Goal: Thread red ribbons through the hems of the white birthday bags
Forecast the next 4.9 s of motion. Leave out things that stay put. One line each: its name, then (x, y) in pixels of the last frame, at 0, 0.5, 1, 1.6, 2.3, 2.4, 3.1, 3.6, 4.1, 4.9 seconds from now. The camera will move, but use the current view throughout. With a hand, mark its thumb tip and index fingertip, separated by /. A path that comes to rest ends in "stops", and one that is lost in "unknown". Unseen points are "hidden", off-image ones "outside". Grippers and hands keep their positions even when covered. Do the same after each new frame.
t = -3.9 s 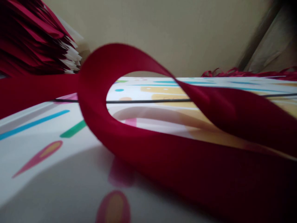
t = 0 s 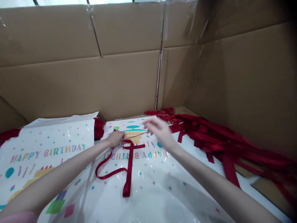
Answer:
red ribbon: (129, 173) (130, 173) (144, 179) (137, 155) (131, 162) (129, 164) (129, 168) (127, 182) (135, 202) (139, 206)
thin metal threading rod: (135, 136) (127, 122) (126, 85) (124, 131) (128, 117) (134, 123) (122, 145) (135, 122) (103, 143) (90, 159)
left hand: (123, 138)/(123, 139) (122, 124)/(122, 126) (113, 109)/(110, 110) (113, 145)/(110, 144) (119, 137)/(109, 141) (124, 142)/(114, 147) (125, 157)/(120, 151) (127, 151)/(117, 155) (83, 166)/(80, 171) (71, 179)/(70, 184)
right hand: (140, 131)/(137, 131) (130, 142)/(130, 143) (154, 133)/(155, 130) (161, 147)/(157, 143) (132, 143)/(129, 147) (127, 137)/(122, 143) (127, 144)/(124, 146) (123, 159)/(123, 161) (139, 156)/(140, 154) (148, 159)/(147, 148)

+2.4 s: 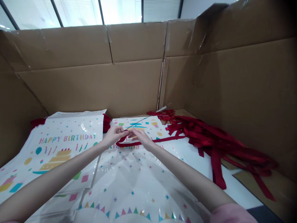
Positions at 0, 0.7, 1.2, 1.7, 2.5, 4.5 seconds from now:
red ribbon: (132, 144) (133, 143) (131, 152) (136, 161) (138, 160) outside
thin metal threading rod: (137, 122) (124, 142) (138, 122) (108, 138) (97, 150) (206, 128)
left hand: (129, 131)/(121, 135) (129, 140)/(125, 137) (131, 135)/(123, 139) (100, 142)/(97, 147) (90, 152)/(88, 157) (150, 197)/(151, 176)
right hand: (131, 128)/(127, 133) (131, 131)/(129, 134) (128, 141)/(128, 144) (140, 139)/(140, 140) (146, 140)/(146, 134) (204, 116)/(204, 127)

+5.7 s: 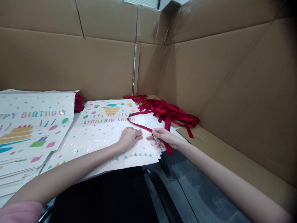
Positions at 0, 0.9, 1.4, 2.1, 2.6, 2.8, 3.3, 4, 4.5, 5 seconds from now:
thin metal threading rod: (166, 162) (164, 163) (165, 163) (168, 174) (166, 173) (166, 174) (170, 175) (183, 168) (183, 162) (184, 163)
left hand: (143, 136)/(142, 138) (140, 139)/(143, 136) (141, 142)/(142, 137) (142, 137)/(141, 140) (143, 138)/(142, 136) (145, 138)/(143, 136) (144, 137)/(142, 140) (143, 136)/(142, 140) (143, 138)/(142, 140) (144, 139)/(141, 142)
right hand: (150, 132)/(155, 136) (150, 132)/(154, 137) (149, 132)/(154, 136) (150, 132)/(154, 137) (148, 132)/(149, 136) (148, 131)/(149, 135) (146, 133)/(148, 138) (145, 134)/(152, 138) (142, 138)/(150, 141) (142, 141)/(149, 143)

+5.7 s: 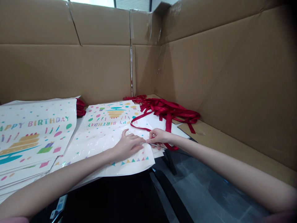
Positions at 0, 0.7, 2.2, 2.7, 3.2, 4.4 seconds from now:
red ribbon: (145, 129) (147, 129) (147, 129) (148, 129) (153, 133) (155, 135)
thin metal threading rod: (186, 155) (252, 161) (263, 164) (229, 152) (205, 144) (139, 141)
left hand: (143, 146)/(146, 144) (146, 146)/(149, 142) (147, 146)/(149, 138) (147, 146)/(148, 134) (147, 146)/(148, 133) unknown
right hand: (144, 143)/(151, 142) (150, 141)/(157, 141) (156, 144)/(156, 140) (154, 144)/(157, 141) (160, 142)/(160, 140) (157, 139)/(156, 139)

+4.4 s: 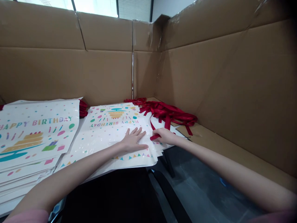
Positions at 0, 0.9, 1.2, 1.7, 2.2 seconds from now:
red ribbon: (155, 136) (161, 138) (165, 138) (160, 135) (160, 134)
thin metal threading rod: (139, 141) (117, 142) (115, 143) (98, 143) (94, 144)
right hand: (156, 140)/(156, 140) (166, 139)/(164, 140) (178, 138)/(174, 140) (165, 137)/(160, 138) (161, 135)/(160, 137)

